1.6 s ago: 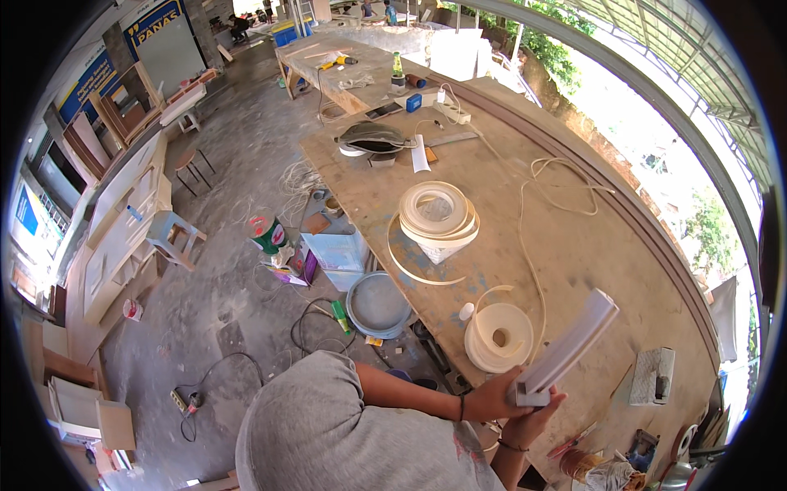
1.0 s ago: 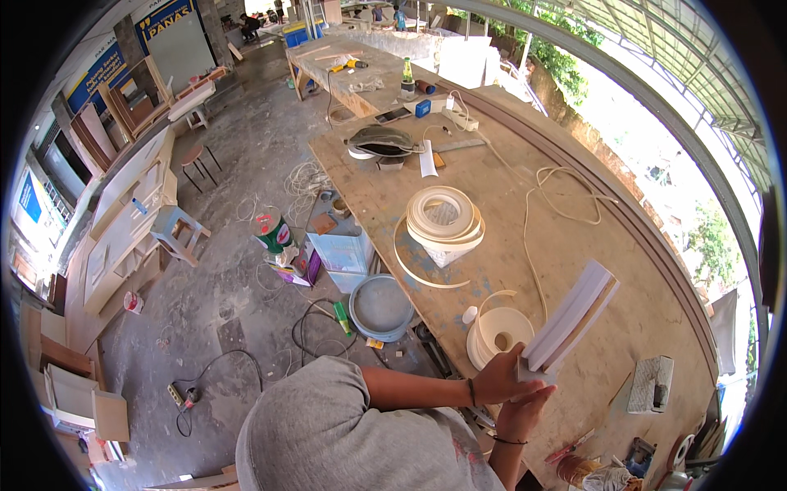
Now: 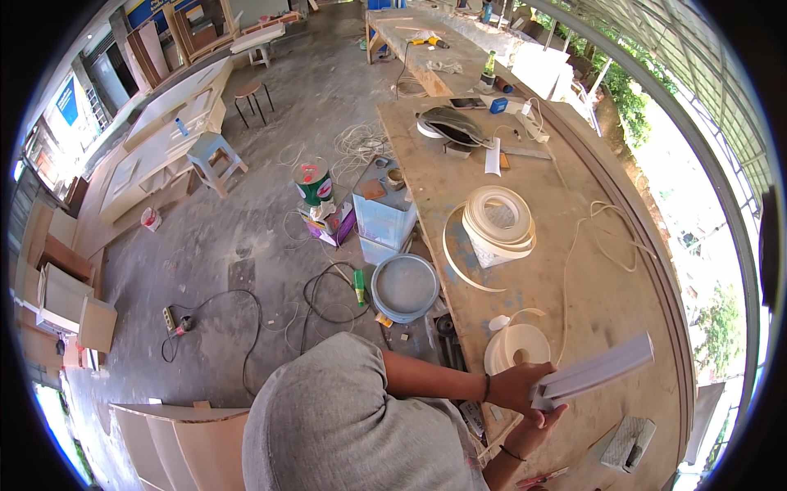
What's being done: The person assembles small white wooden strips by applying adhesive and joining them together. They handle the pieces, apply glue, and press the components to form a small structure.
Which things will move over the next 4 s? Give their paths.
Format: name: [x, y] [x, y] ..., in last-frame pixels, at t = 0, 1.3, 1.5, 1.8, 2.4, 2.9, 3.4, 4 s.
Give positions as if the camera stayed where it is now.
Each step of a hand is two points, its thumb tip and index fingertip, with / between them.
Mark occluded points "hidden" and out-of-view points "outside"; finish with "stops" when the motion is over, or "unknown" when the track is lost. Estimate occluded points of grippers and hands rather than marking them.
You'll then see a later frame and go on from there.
white wooden strip assembly: [593, 372] [563, 364] [563, 374] [567, 363] hidden hidden hidden hidden
left hand: [541, 421]/[556, 377] [548, 374]/[549, 369] [555, 375]/[551, 374] [559, 370]/[556, 362] outside/[507, 482] outside unknown
right hand: [548, 411]/[555, 400] [529, 441]/[522, 437] [515, 444]/[513, 445] [394, 481]/[393, 478] outside/[300, 487] outside outside unknown

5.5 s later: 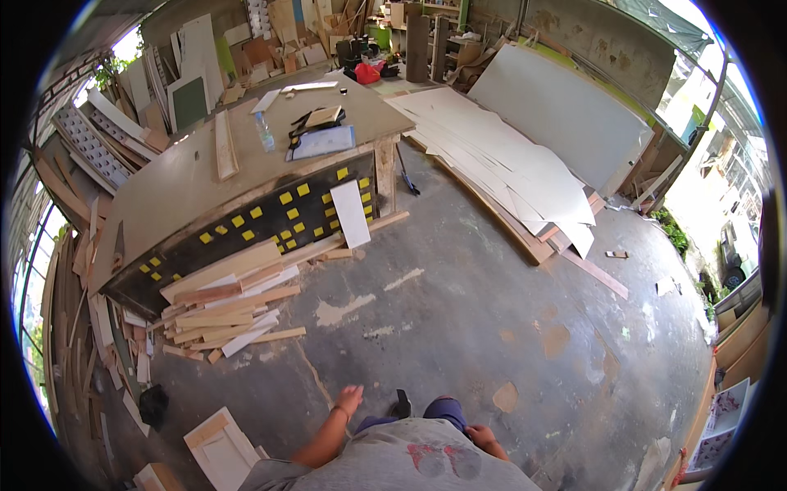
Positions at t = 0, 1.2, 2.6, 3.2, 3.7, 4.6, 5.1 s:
left hand: [359, 387]/[358, 388] [420, 166]/[421, 173] [343, 94]/[344, 97] [305, 77]/[306, 79] [302, 77]/[302, 79] [292, 57]/[292, 59] [300, 53]/[299, 55]
right hand: [469, 426]/[470, 425] [506, 189]/[507, 194] [386, 84]/[390, 86] [359, 74]/[362, 77] [330, 59]/[332, 61] [322, 60]/[323, 62] [328, 50]/[328, 51]

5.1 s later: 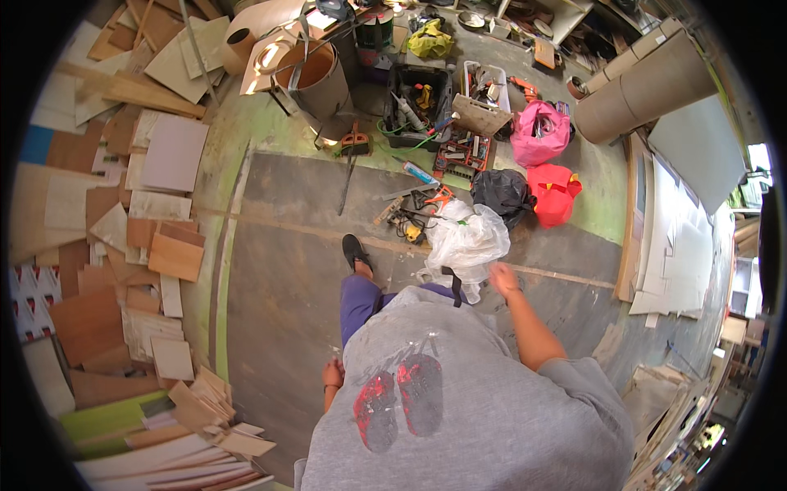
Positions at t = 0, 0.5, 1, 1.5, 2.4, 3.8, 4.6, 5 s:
white sealant tube with nozzle: [408, 113] [408, 113] [408, 113] [408, 113] [408, 113] [411, 129] [404, 120] [400, 120]
left hand: [336, 356]/[339, 357] [275, 262]/[277, 265] [308, 152]/[304, 157] [383, 105]/[371, 96] [381, 102]/[372, 82] [381, 102]/[372, 81] [381, 97]/[374, 89] [379, 92]/[375, 92]
right hand: [491, 274]/[490, 273] [429, 284]/[432, 283] [393, 242]/[392, 247] [381, 189]/[381, 193] [423, 142]/[449, 147] [400, 135]/[405, 124] [386, 121]/[389, 118] [396, 155]/[405, 153]

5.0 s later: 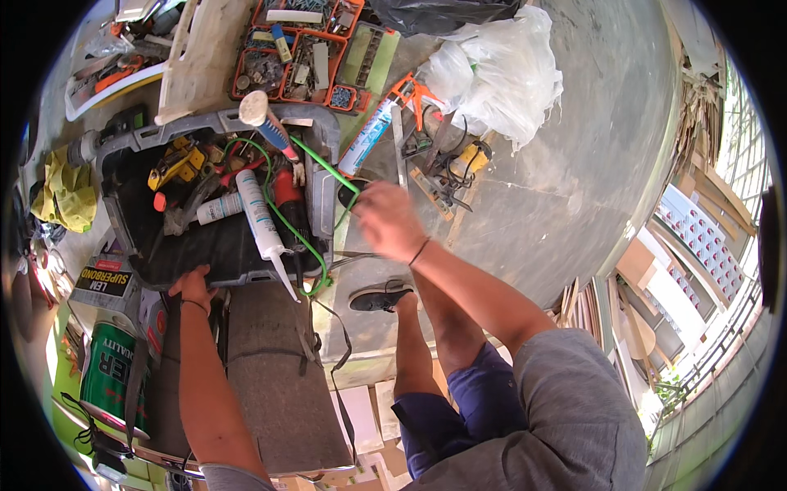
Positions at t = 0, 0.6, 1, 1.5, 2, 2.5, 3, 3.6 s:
small worn hand tool: [429, 193] [442, 216] [433, 219] [415, 221] [415, 221] hidden hidden hidden
white plastic tool basket: [123, 55] [123, 55] [123, 55] [123, 55] [123, 55] [135, 35] [139, 67] [166, 47]
left hand: [202, 266]/[200, 264] [198, 269]/[194, 268] [204, 265]/[185, 277] [221, 271]/[192, 292] [226, 261]/[190, 295] stops
right hand: [368, 230]/[360, 212] [468, 228]/[466, 228] [456, 235]/[457, 234] [405, 186]/[406, 176] [145, 67]/[141, 52] [198, 89]/[204, 67] [148, 87]/[152, 75] [159, 81]/[150, 69]

